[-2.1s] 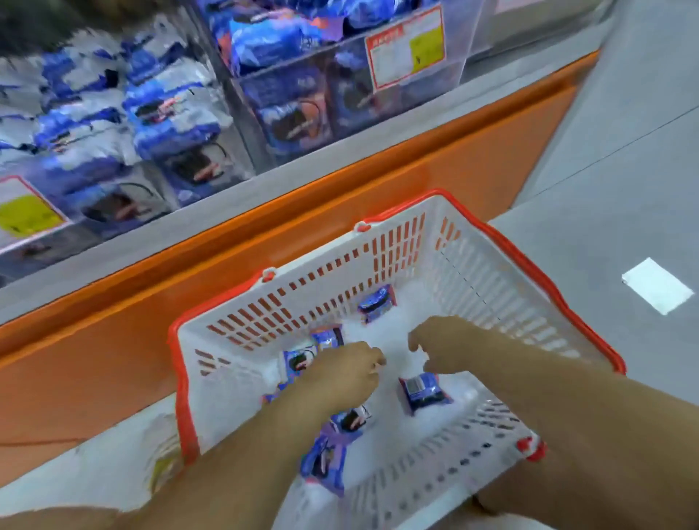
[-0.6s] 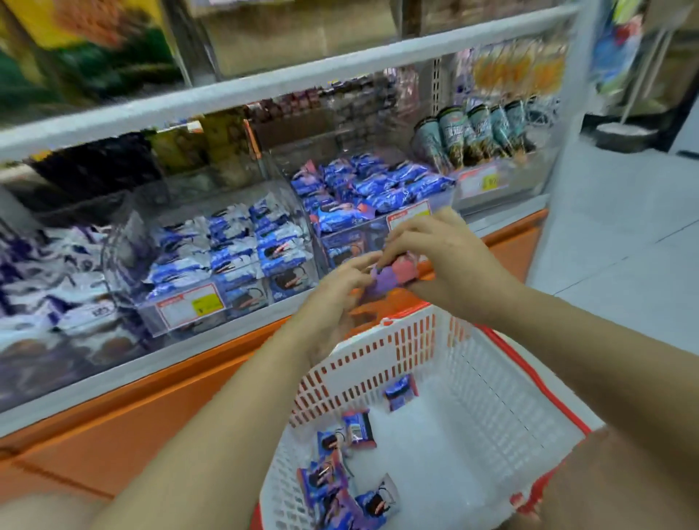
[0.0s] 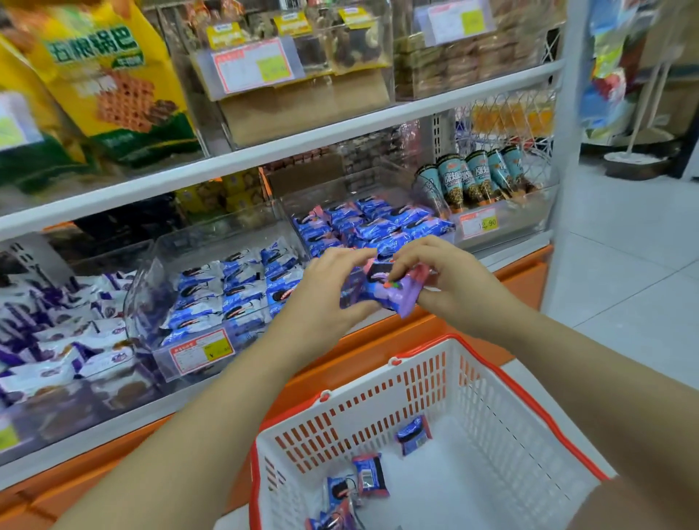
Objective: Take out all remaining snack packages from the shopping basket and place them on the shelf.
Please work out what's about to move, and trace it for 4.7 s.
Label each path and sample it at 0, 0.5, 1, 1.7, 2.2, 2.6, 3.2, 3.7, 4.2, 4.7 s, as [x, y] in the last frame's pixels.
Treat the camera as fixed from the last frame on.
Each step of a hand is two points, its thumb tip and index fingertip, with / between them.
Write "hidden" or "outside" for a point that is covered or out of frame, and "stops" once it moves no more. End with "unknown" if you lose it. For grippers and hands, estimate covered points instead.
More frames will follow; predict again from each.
blue and pink cookie packet: [384, 286] [333, 213] [343, 242] stops
blue and pink cookie packet: [413, 434] [413, 434] [413, 434] [413, 434] [413, 434] [423, 446] [407, 414] [372, 313] [354, 253] [371, 182]
left hand: [385, 303]/[378, 248] [333, 226]/[323, 198] [341, 246]/[335, 233] [381, 352]/[394, 345] [372, 461]/[377, 457] [386, 453]/[392, 450] [384, 406]/[387, 383] [348, 305]/[342, 307] [373, 251]/[366, 260] [383, 187]/[358, 179]
right hand: [406, 296]/[389, 283] [400, 270]/[386, 240] [388, 285]/[379, 257] [412, 367]/[399, 361] [424, 449]/[412, 421] [427, 471]/[417, 452] [418, 420]/[409, 407] [385, 333]/[389, 315] [374, 278]/[364, 271] [430, 215]/[422, 207]

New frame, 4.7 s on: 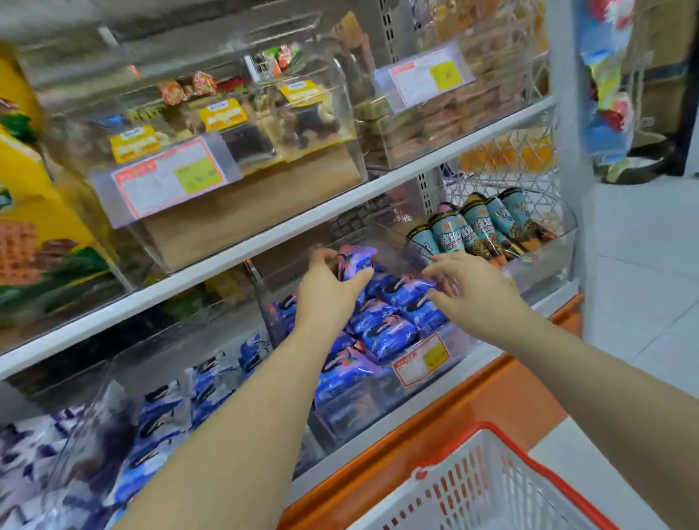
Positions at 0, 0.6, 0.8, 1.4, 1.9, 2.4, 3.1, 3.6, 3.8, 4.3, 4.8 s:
blue and pink cookie packet: [356, 263] [389, 270] stops
blue and pink cookie packet: outside outside outside outside outside outside outside outside [420, 520] [386, 369] [345, 283]
left hand: [371, 268]/[340, 260] [400, 275]/[383, 267] [389, 265]/[386, 266] [389, 261]/[389, 257] [414, 511]/[424, 496] outside outside outside/[418, 515] outside/[416, 473] [390, 390]/[380, 333] [347, 291]/[335, 275]
right hand: [433, 295]/[422, 284] [433, 296]/[421, 281] [433, 296]/[421, 281] [439, 327]/[429, 301] outside/[461, 526] outside outside outside [441, 501]/[440, 485] [393, 345]/[387, 325] [405, 329]/[401, 306]

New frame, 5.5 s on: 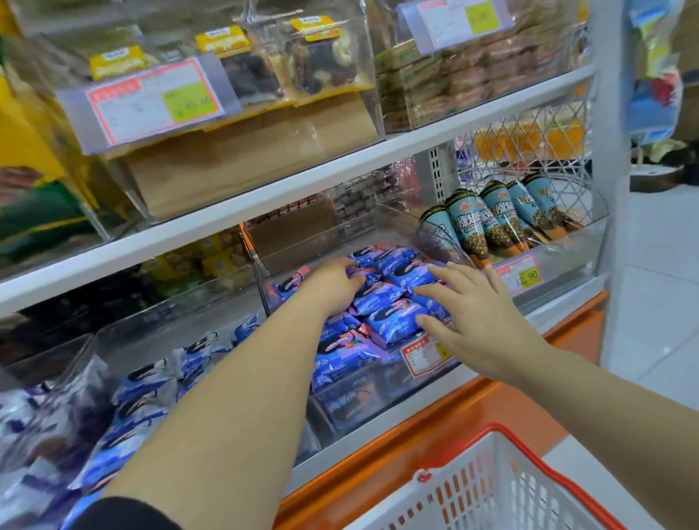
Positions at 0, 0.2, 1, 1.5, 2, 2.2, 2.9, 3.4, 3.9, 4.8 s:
blue and pink cookie packet: outside outside outside outside outside outside [331, 278] [323, 298] [324, 301] hidden
left hand: [364, 276]/[353, 262] [353, 282]/[360, 269] outside outside outside/[382, 529] [396, 524]/[377, 472] [326, 294]/[310, 254] [321, 308]/[321, 283] [338, 305]/[325, 303] outside
right hand: [415, 314]/[411, 291] [422, 347]/[418, 328] outside outside outside [381, 473]/[389, 488] [387, 306]/[384, 294] [389, 319]/[383, 312] [391, 328]/[384, 319] outside

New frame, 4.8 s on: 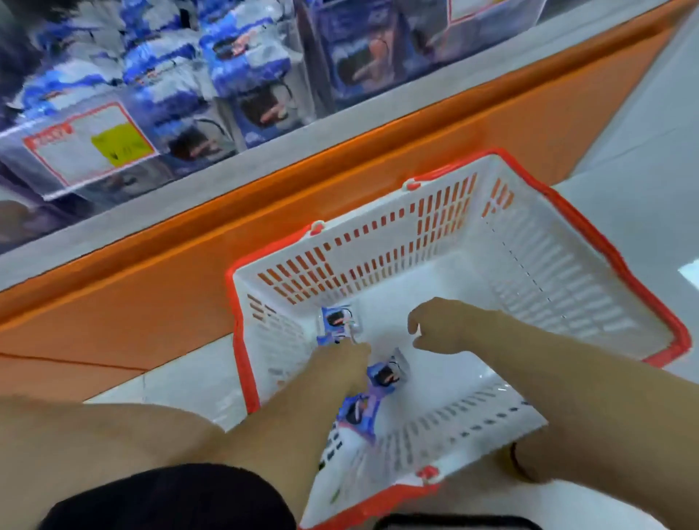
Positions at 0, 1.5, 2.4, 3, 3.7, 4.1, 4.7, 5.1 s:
blue and pink cookie packet: [359, 412] [359, 412] [359, 412] [359, 412] [359, 412] [359, 412] [380, 403] [410, 262]
left hand: [358, 387]/[360, 354] outside outside outside [390, 204]/[407, 205] [359, 403]/[349, 395] [386, 405]/[369, 403] [420, 287]/[405, 262]
right hand: [412, 339]/[409, 328] outside outside outside [429, 181]/[421, 180] [413, 335]/[406, 321] [404, 340]/[402, 325] [397, 252]/[408, 257]

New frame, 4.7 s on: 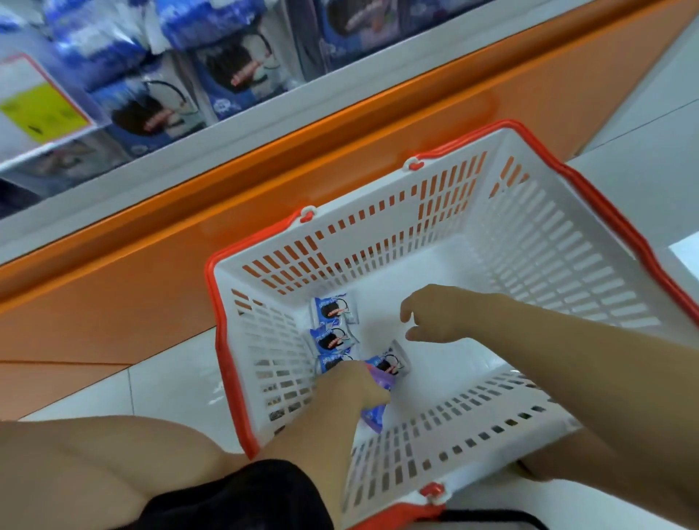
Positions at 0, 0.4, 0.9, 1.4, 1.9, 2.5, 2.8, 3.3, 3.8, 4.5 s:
blue and pink cookie packet: [377, 398] [420, 264] outside outside outside outside outside outside hidden hidden
blue and white cookie packet: [390, 363] [390, 363] [390, 363] [390, 363] [390, 363] [390, 363] [390, 363] [390, 363] [384, 369] [353, 322]
left hand: [384, 400]/[366, 398] [426, 285]/[408, 256] [521, 44]/outside outside outside outside outside [286, 314]/[291, 284] [310, 302]/[320, 270] [298, 272]/[304, 234]
right hand: [404, 335]/[401, 318] [400, 247]/[412, 250] outside outside outside outside outside [394, 321]/[388, 303] [400, 368]/[388, 350] [351, 334]/[354, 315]

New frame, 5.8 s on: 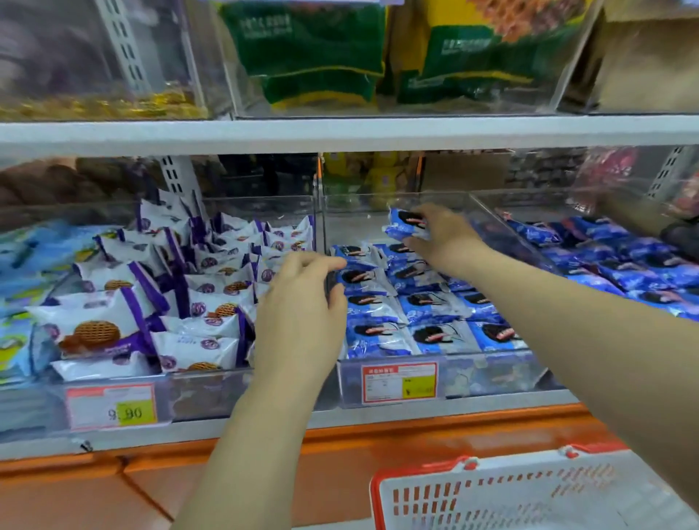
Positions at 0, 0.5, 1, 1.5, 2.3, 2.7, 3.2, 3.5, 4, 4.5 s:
blue and white cookie packet: [407, 224] [460, 230] [443, 254] [450, 259] [465, 270] [465, 270] [465, 270] [465, 270] hidden hidden
blue and white cookie packet: outside outside outside outside outside outside outside outside [416, 249] [350, 227]
left hand: [337, 283]/[343, 257] [348, 289]/[360, 260] [378, 315]/[402, 297] [385, 311]/[409, 282] outside outside outside/[418, 516] [513, 487]/[508, 470] [345, 274]/[355, 260] [327, 268]/[343, 260]
right hand: [406, 239]/[408, 212] [476, 244]/[468, 197] [470, 249]/[446, 246] [413, 266]/[405, 250] outside outside outside outside [427, 271]/[420, 225] [376, 234]/[356, 209]

